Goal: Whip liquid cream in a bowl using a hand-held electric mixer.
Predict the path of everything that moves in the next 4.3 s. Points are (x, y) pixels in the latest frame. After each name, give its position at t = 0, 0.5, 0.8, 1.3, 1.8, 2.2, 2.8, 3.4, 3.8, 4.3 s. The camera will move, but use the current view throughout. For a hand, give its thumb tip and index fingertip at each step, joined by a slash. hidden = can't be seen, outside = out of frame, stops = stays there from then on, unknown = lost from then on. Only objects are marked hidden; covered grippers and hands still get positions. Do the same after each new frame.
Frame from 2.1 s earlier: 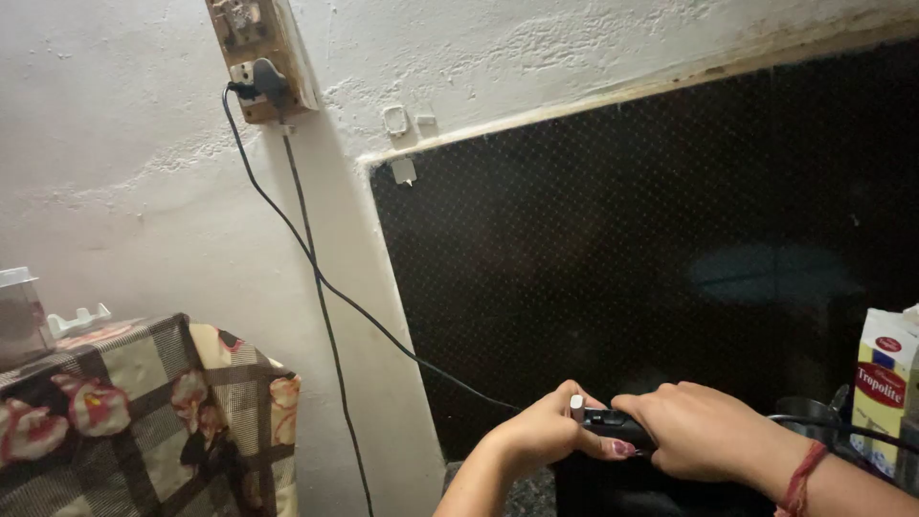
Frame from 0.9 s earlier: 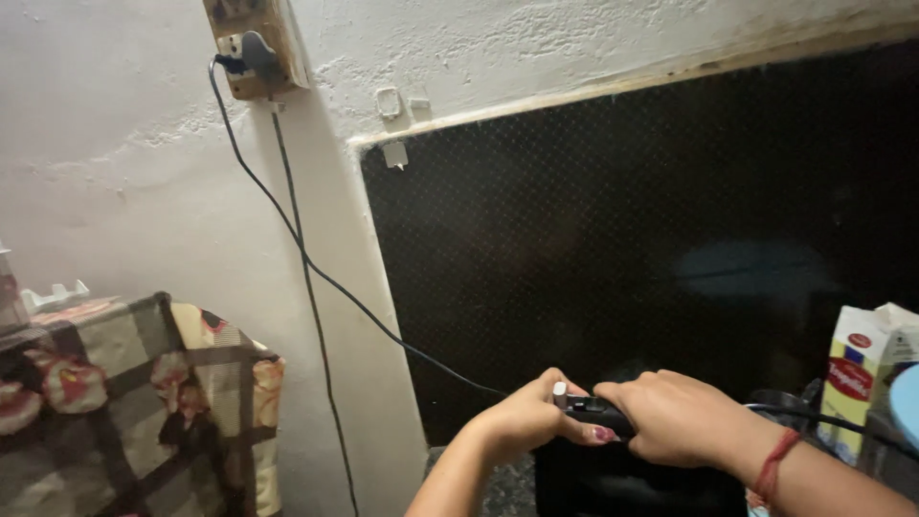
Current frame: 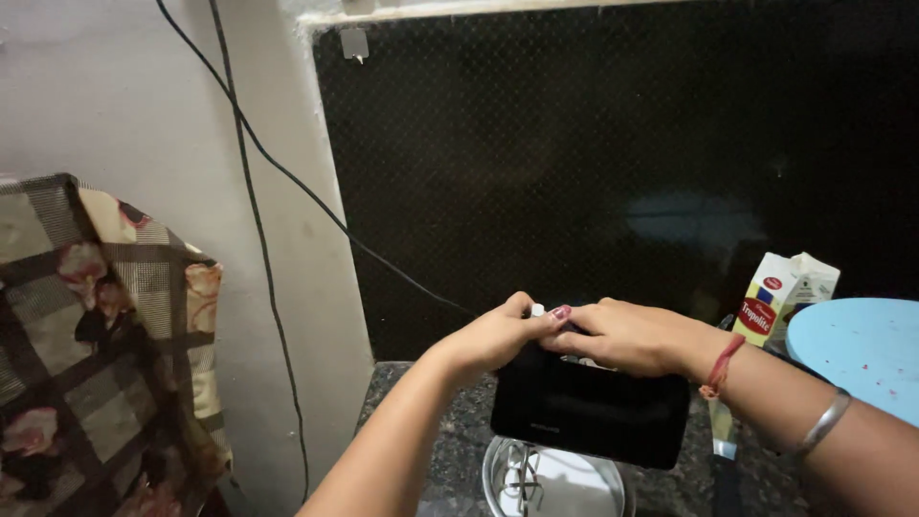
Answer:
black electric hand mixer: (592, 393) (613, 402) (621, 400) (629, 405) (629, 403) (619, 402) (626, 406) (616, 406) (623, 408) (628, 408)
left hand: (564, 310)/(545, 328) (481, 442)/(469, 450) (492, 465)/(485, 466) (488, 469)/(487, 472) (476, 445)/(468, 466) (474, 437)/(467, 469) (469, 432)/(463, 458) (466, 430)/(461, 454) stops
right hand: (549, 340)/(558, 346) (573, 322)/(589, 349) (573, 322)/(583, 342) (573, 361)/(597, 333) (573, 359)/(597, 344) (562, 360)/(587, 354) (575, 362)/(612, 357) (566, 360)/(604, 356) (571, 361)/(613, 352) (575, 361)/(615, 351)

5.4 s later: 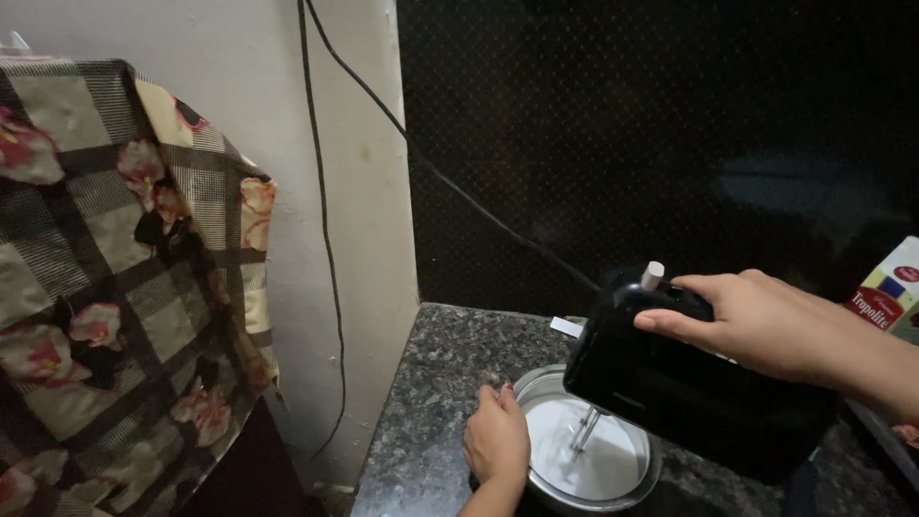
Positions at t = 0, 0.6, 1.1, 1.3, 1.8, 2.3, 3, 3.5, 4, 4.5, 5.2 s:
right hand: (647, 323)/(688, 312) (636, 314)/(678, 309) (660, 322)/(704, 322) (653, 319)/(696, 308) (649, 315)/(688, 315) (650, 314)/(701, 330) (656, 314)/(699, 305) (666, 319)/(704, 326) (662, 321)/(699, 308) (657, 317)/(695, 315) (665, 321)/(713, 311)

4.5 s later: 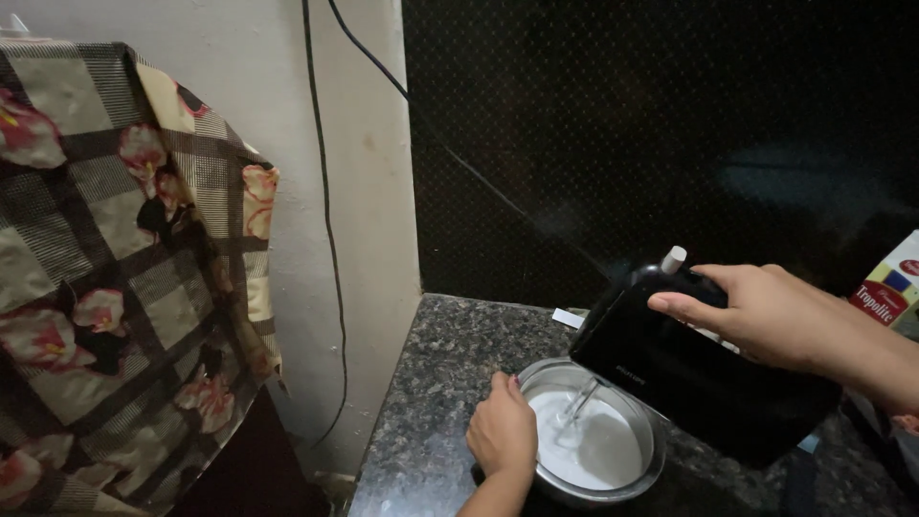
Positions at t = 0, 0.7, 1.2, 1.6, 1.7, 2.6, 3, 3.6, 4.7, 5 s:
right hand: (661, 305)/(699, 305) (669, 310)/(716, 300) (667, 310)/(711, 291) (656, 310)/(707, 287) (656, 311)/(698, 320) (653, 307)/(696, 313) (650, 308)/(694, 324) (646, 302)/(694, 326) (645, 302)/(697, 314) (646, 307)/(703, 334)

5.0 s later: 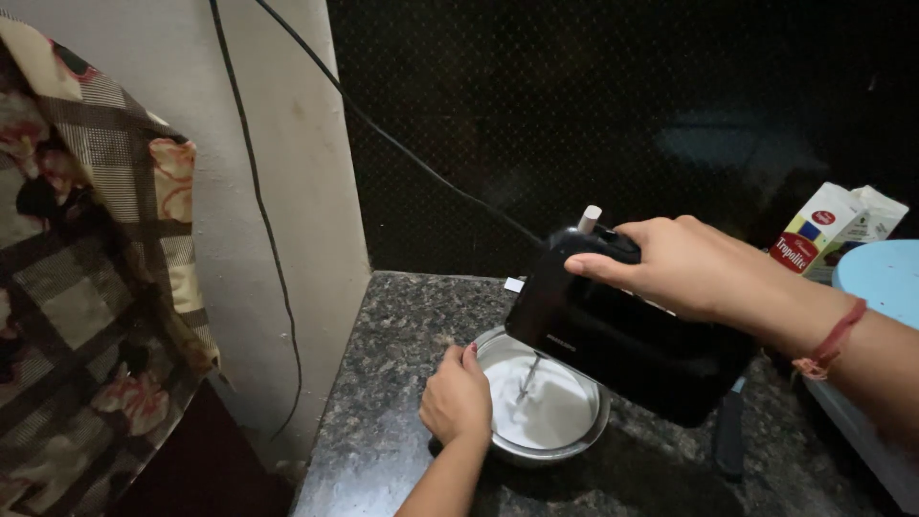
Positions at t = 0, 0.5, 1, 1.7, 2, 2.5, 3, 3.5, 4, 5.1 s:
black electric hand mixer: (632, 327) (620, 317) (629, 315) (635, 321) (626, 324) (624, 322) (644, 323) (651, 327) (634, 323) (630, 318)
right hand: (573, 266)/(629, 290) (562, 257)/(624, 284) (578, 255)/(637, 282) (570, 261)/(632, 282) (574, 263)/(637, 284) (571, 261)/(628, 289) (583, 261)/(641, 277) (591, 266)/(659, 294) (582, 260)/(645, 281) (571, 256)/(636, 286)

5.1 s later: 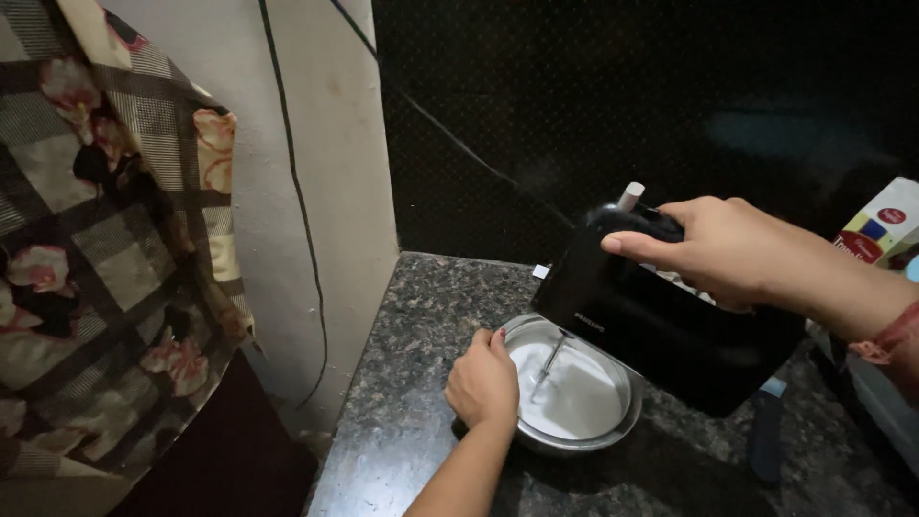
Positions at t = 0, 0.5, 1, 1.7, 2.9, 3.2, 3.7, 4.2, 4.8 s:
black electric hand mixer: (666, 312) (689, 316) (684, 317) (688, 318) (677, 316) (679, 307) (687, 311) stops
right hand: (607, 245)/(674, 279) (633, 248)/(704, 279) (627, 249)/(695, 282) (624, 247)/(699, 281) (616, 256)/(682, 283) (622, 241)/(688, 277) (626, 249)/(689, 272) (625, 256)/(689, 278) (620, 252)/(681, 276)

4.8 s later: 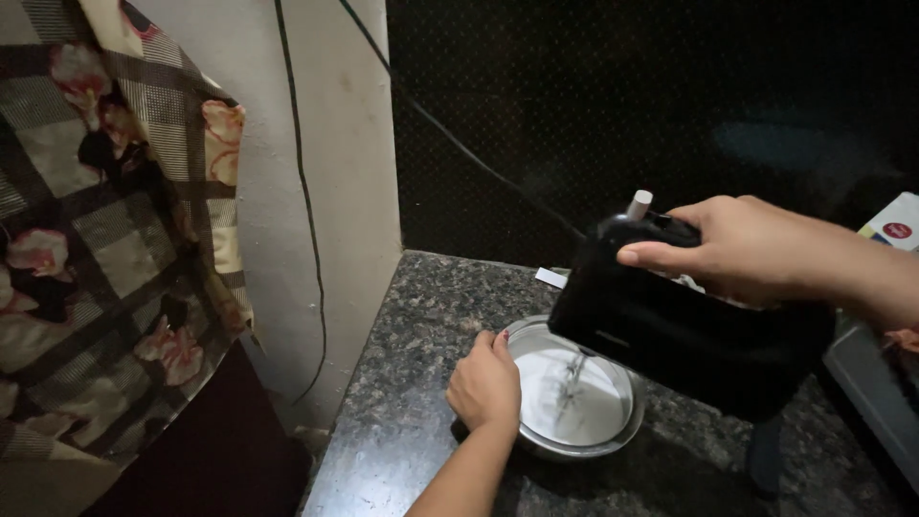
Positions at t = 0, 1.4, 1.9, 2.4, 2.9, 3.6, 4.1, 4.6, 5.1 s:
black electric hand mixer: (689, 319) (679, 316) (659, 301) (704, 305) (664, 313) (669, 295) (664, 307) (720, 312) (678, 303)
right hand: (624, 255)/(685, 281) (629, 262)/(685, 281) (617, 254)/(666, 221) (653, 256)/(710, 264) (612, 267)/(659, 274) (626, 252)/(670, 239) (618, 260)/(650, 267) (682, 262)/(707, 249) (639, 254)/(687, 222)

